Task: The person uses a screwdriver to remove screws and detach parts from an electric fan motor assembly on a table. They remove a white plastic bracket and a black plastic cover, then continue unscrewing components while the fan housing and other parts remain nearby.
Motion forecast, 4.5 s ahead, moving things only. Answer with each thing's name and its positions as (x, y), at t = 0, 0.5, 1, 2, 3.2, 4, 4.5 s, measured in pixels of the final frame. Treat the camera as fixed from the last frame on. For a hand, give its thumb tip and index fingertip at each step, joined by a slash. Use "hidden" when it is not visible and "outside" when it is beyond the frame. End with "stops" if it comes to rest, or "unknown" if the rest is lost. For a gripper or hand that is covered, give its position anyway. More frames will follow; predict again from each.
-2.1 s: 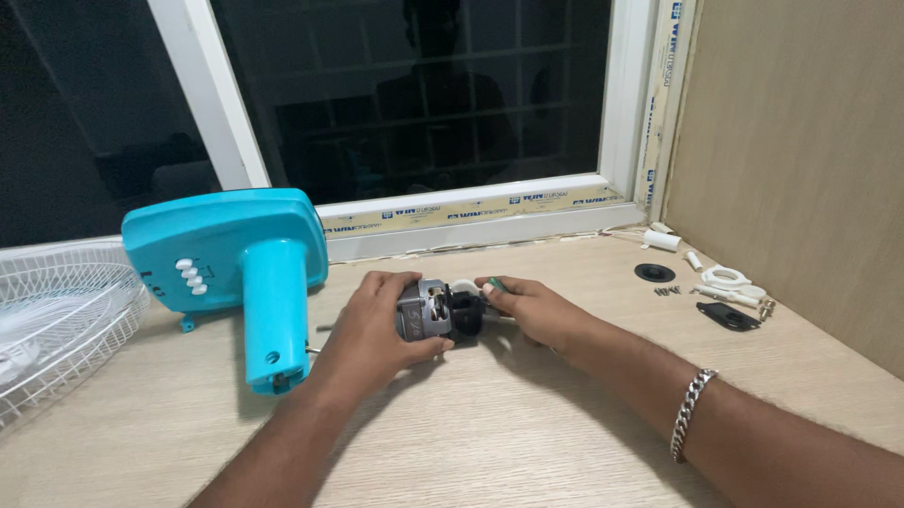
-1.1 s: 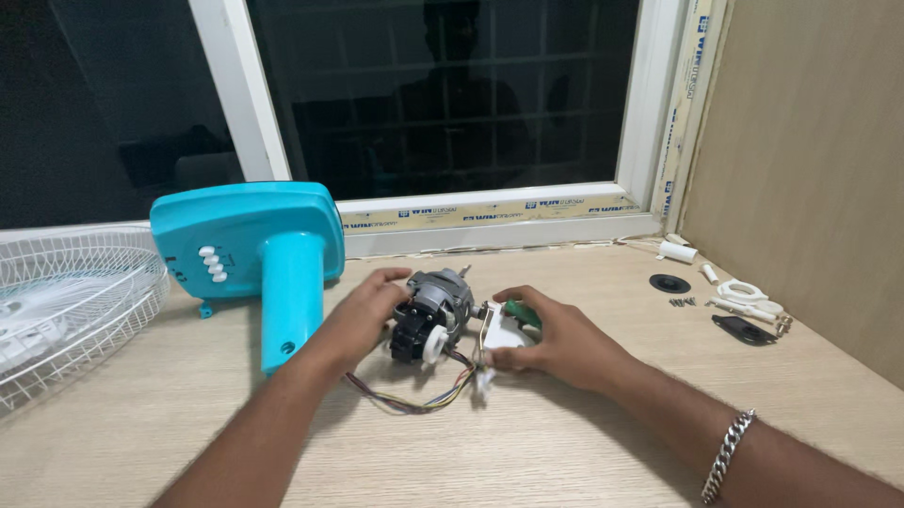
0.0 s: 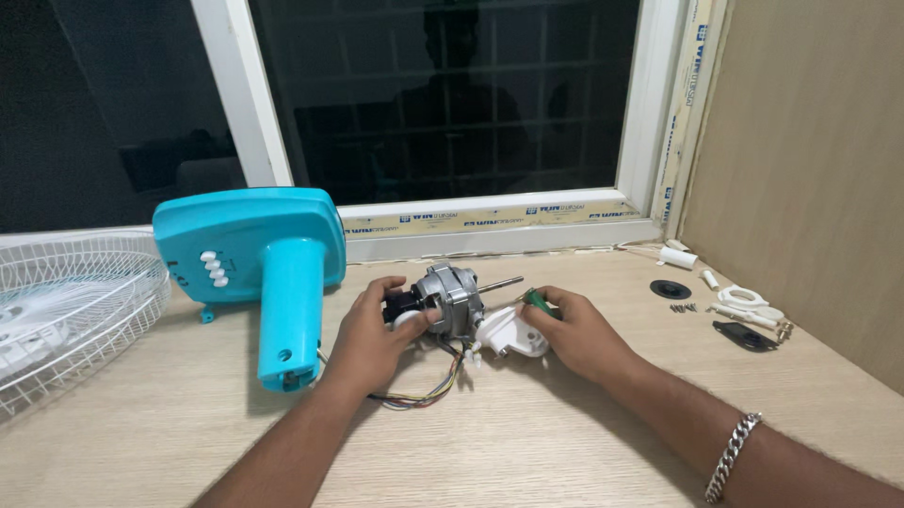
green-handled screwdriver: (538, 302) (550, 301) (559, 316) (560, 281) (626, 220) (471, 267) (463, 273)
white plastic bracket: (511, 333) (522, 318) (521, 310) (522, 319) (513, 287) (554, 298) (549, 312)
left hand: (434, 316)/(402, 286) (431, 335)/(399, 287) (431, 324)/(429, 289) (443, 311)/(431, 271) (431, 316)/(416, 288) (441, 322)/(429, 288) (442, 321)/(436, 287)
right hand: (526, 311)/(523, 316) (540, 299)/(527, 312) (541, 292)/(530, 315) (516, 309)/(528, 261) (648, 181)/(622, 202) (461, 270)/(465, 262) (455, 287)/(456, 275)

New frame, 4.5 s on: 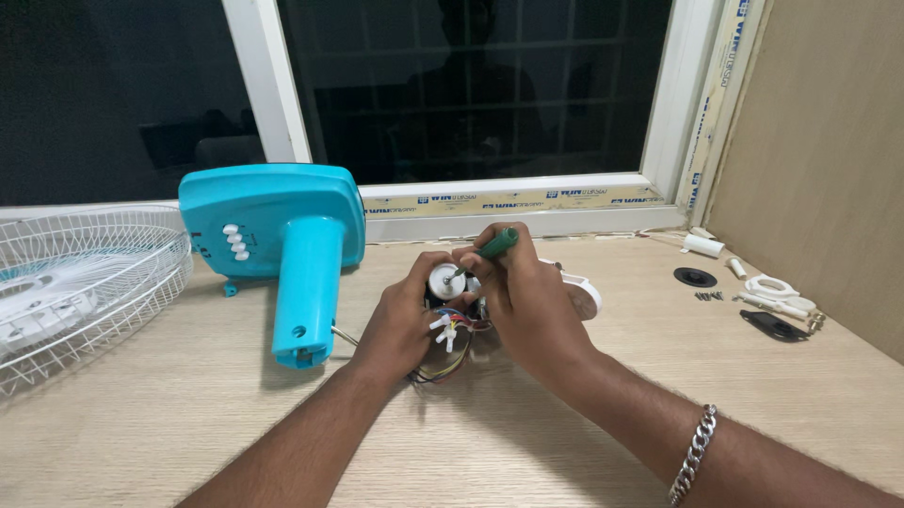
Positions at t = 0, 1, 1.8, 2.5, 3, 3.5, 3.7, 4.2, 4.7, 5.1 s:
green-handled screwdriver: (487, 251) (484, 249) (460, 244) (449, 241) (453, 242) (453, 242) (459, 244) (457, 249) (451, 254) (457, 240)
right hand: (479, 265)/(480, 253) (482, 259)/(487, 216) (459, 248)/(444, 197) (448, 244)/(430, 213) (454, 237)/(438, 203) (455, 247)/(432, 209) (457, 244)/(447, 226) (450, 251)/(438, 231) (451, 253)/(423, 224) (448, 259)/(436, 230)

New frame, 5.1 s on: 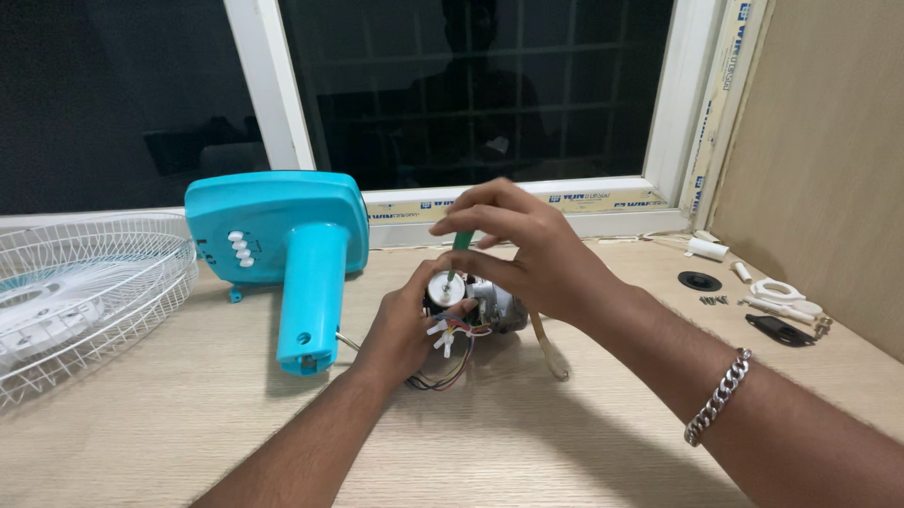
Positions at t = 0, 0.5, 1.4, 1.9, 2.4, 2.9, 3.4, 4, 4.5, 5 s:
right hand: (452, 264)/(440, 236) (457, 254)/(440, 234) (456, 262)/(440, 240) (457, 266)/(436, 243) (455, 266)/(432, 238) (455, 268)/(434, 240) (454, 258)/(431, 231) (464, 250)/(441, 211) (465, 244)/(441, 203) (461, 253)/(442, 221)

